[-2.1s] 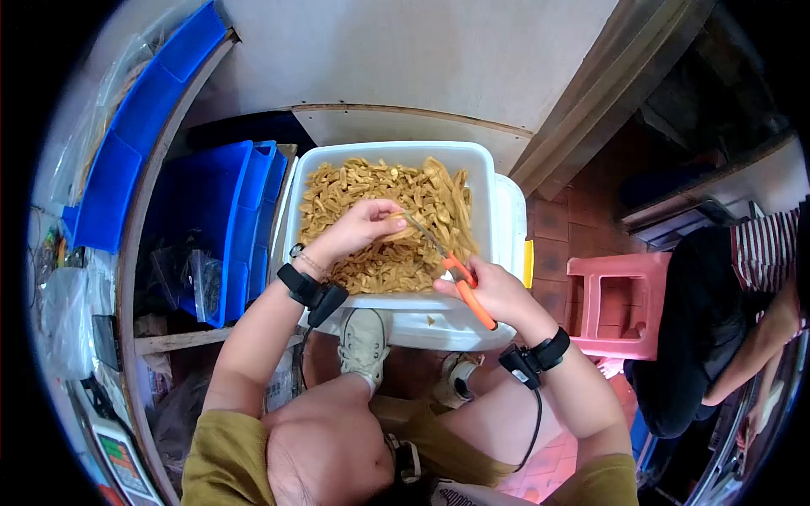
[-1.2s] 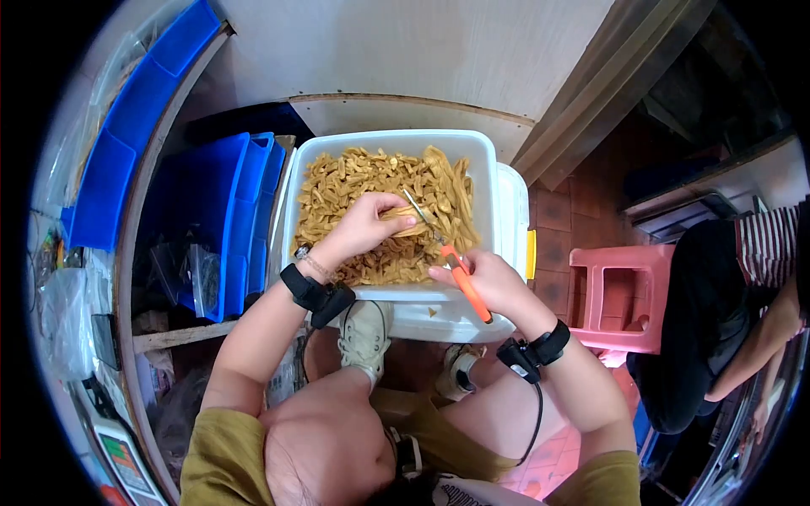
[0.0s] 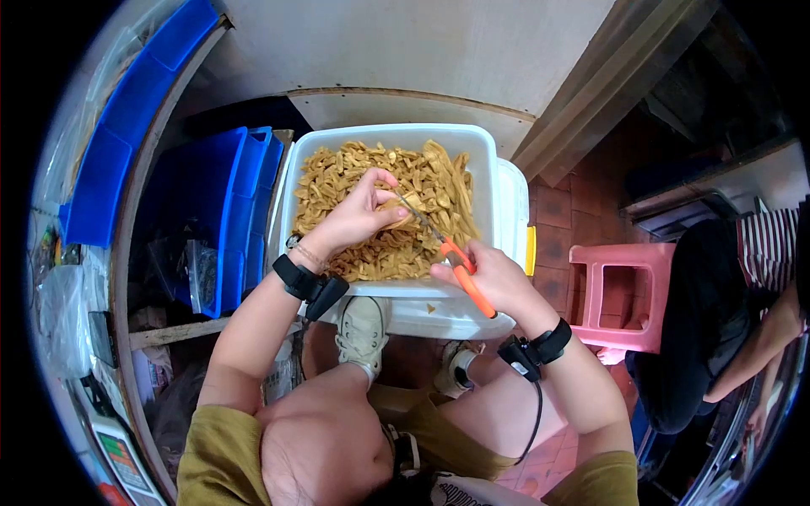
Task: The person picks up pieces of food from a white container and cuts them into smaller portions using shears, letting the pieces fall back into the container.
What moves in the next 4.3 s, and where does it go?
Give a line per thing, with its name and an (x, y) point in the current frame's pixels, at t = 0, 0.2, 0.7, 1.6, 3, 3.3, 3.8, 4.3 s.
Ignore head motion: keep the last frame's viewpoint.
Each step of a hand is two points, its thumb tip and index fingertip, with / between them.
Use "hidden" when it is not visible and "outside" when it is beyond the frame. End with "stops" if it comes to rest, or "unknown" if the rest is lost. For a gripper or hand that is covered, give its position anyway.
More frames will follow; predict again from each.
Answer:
yellow-brown food strip: (395, 210) (393, 208) (387, 195) (405, 216) (400, 210) (392, 195) (402, 213) (394, 202)
left hand: (405, 207)/(397, 184) (408, 207)/(396, 182) (395, 195)/(374, 176) (413, 215)/(396, 198) (408, 204)/(385, 183) (400, 192)/(376, 171) (414, 214)/(387, 187) (405, 202)/(375, 180)
right hand: (434, 269)/(472, 273) (433, 268)/(472, 270) (429, 268)/(468, 276) (426, 259)/(461, 279) (426, 267)/(459, 267) (423, 267)/(458, 272) (426, 264)/(456, 261) (431, 261)/(477, 272)

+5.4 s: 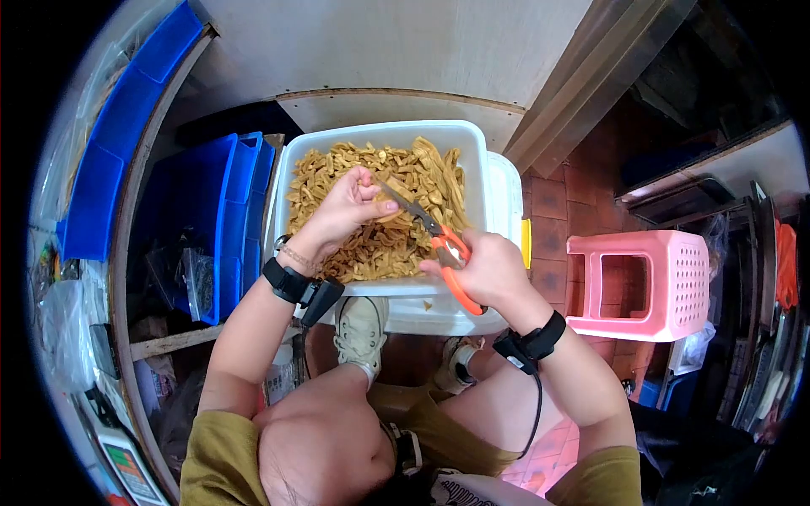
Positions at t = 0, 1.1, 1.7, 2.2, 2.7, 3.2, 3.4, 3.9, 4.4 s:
orange-handled shears: (440, 237) (442, 231) (434, 220) (408, 193) (413, 207) (426, 210) (430, 210) stops
yellow-brown food strip: (391, 197) (386, 190) (386, 178) (373, 156) (384, 175) (391, 178) (391, 177) (381, 165) (389, 171)
left hand: (394, 201)/(369, 181) (380, 188)/(378, 178) (385, 173)/(384, 165) (374, 154)/(372, 145) (379, 171)/(381, 163) (391, 175)/(390, 166) (390, 178)/(391, 167) (377, 164)/(373, 158) (390, 168)/(387, 161)
right hand: (427, 267)/(457, 250) (427, 254)/(468, 262) (416, 238)/(458, 252) (393, 208)/(433, 225) (397, 225)/(438, 240) (410, 225)/(445, 246) (415, 226)/(455, 239) (419, 233)/(457, 245) (418, 230)/(453, 249)

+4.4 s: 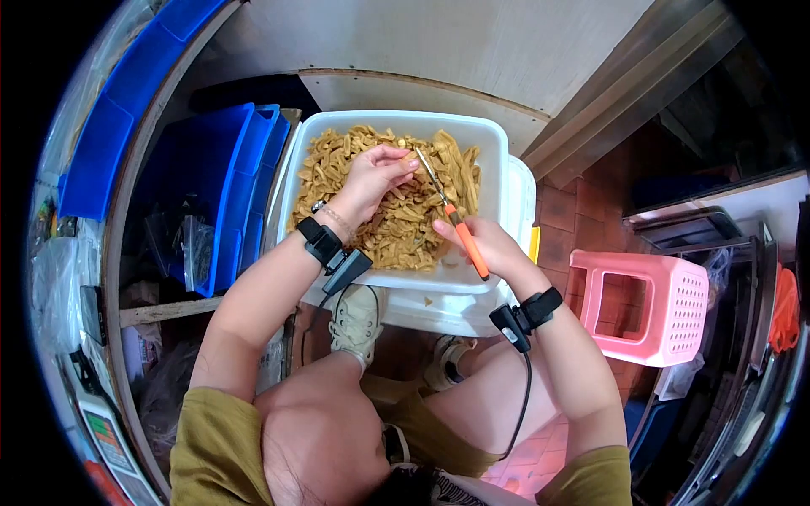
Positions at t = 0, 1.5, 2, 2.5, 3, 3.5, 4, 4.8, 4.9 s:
orange-handled shears: (451, 210) (462, 191) (444, 211) stops
yellow-brown food strip: (410, 161) (415, 170) (400, 157) (402, 152) (404, 148) (397, 159) (399, 160) (390, 156) (379, 153)
left hand: (411, 158)/(409, 150) (416, 157)/(411, 152) (397, 149)/(392, 143) (410, 161)/(402, 149) (405, 151)/(399, 142) (389, 152)/(394, 150) (392, 157)/(394, 152) (386, 151)/(388, 147) (378, 148)/(379, 141)
right hand: (433, 224)/(465, 247) (444, 205)/(474, 231) (429, 230)/(468, 245) (432, 224)/(464, 244) (434, 227)/(466, 244) (431, 226)/(468, 247) (430, 227)/(465, 256) (432, 226)/(468, 241) (429, 231)/(463, 245)

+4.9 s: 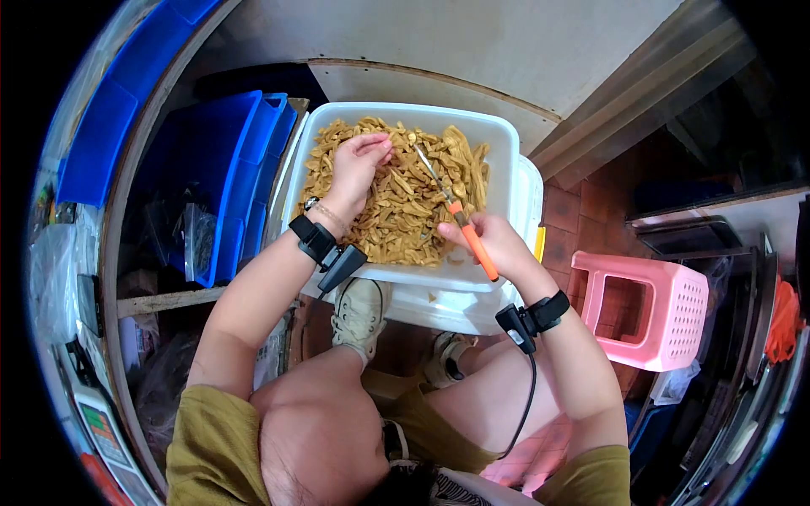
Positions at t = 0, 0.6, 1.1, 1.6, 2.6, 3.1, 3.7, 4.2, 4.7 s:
orange-handled shears: (456, 209) (452, 213) (455, 208) (455, 213) (454, 216) (470, 201) (505, 184) (550, 181) (543, 185)
yellow-brown food strip: (390, 145) (409, 161) (418, 163) (409, 164) (408, 171) (417, 167) hidden hidden hidden
left hand: (390, 140)/(390, 134) (410, 159)/(392, 143) (417, 160)/(390, 148) (405, 160)/(383, 146) (408, 170)/(393, 158) (412, 169)/(423, 165) (417, 153)/(415, 146) (454, 165)/(458, 153) (442, 179)/(438, 175)
right hand: (439, 226)/(472, 241) (437, 231)/(467, 249) (438, 221)/(470, 246) (437, 230)/(472, 246) (440, 233)/(483, 248) (456, 222)/(494, 237) (484, 201)/(511, 220) (535, 197)/(559, 213) (530, 203)/(551, 217)

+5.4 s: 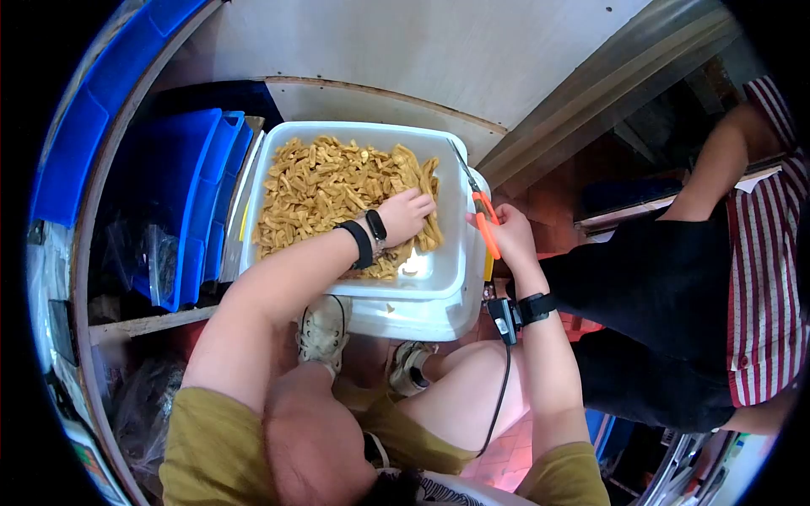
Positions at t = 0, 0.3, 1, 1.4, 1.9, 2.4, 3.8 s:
orange-handled shears: (478, 197) (475, 201) (465, 200) (448, 202) (460, 206) (430, 234) (409, 241)
broad yellow-brown food slice: hidden hidden (381, 213) (381, 203) (387, 156) (370, 204) (357, 223)
left hand: (414, 223)/(413, 217) (382, 247)/(400, 231) (366, 205)/(361, 192) (373, 173)/(370, 172) (402, 151)/(394, 146) (388, 185)/(394, 184) (372, 205)/(379, 209)
right hand: (467, 215)/(492, 225) (466, 219)/(490, 228) (457, 217)/(483, 225) (440, 223)/(469, 225) (452, 241)/(489, 220) (415, 258)/(442, 258) (394, 258)/(424, 273)

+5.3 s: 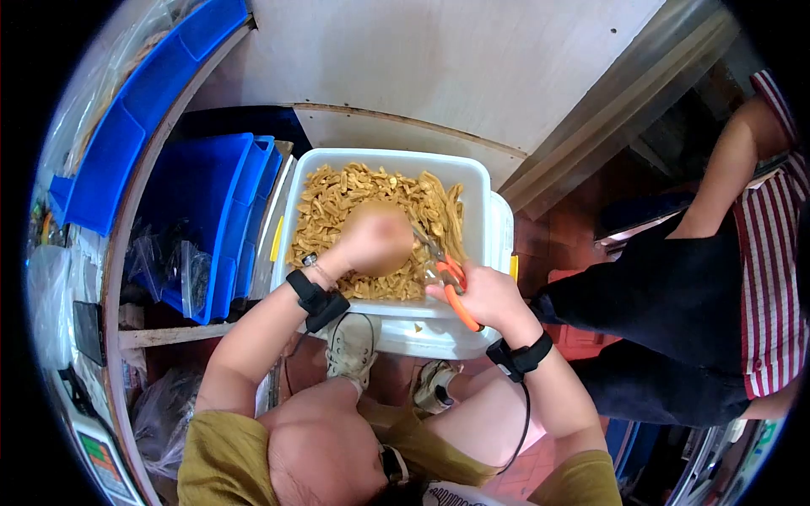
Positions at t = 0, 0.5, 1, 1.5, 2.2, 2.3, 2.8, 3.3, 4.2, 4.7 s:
orange-handled shears: (444, 266) (440, 260) (439, 266) (439, 265) (437, 262) (433, 265) (435, 264) (438, 268) (435, 247) (433, 261)
left hand: (406, 235)/(406, 237) (399, 224)/(400, 229) (396, 217)/(392, 207) (403, 235)/(402, 227) (395, 230)/(396, 223) (391, 226)/(390, 218) (400, 235)/(400, 228) (387, 214)/(387, 204) (393, 207)/(372, 190) (399, 225)/(379, 204)
right hand: (430, 288)/(466, 283) (427, 280)/(456, 284) (426, 291)/(464, 286) (425, 286)/(463, 280) (424, 287)/(459, 287) (420, 287)/(452, 289) (423, 282)/(455, 285) (428, 290)/(463, 290) (423, 274)/(450, 262) (421, 280)/(446, 268)

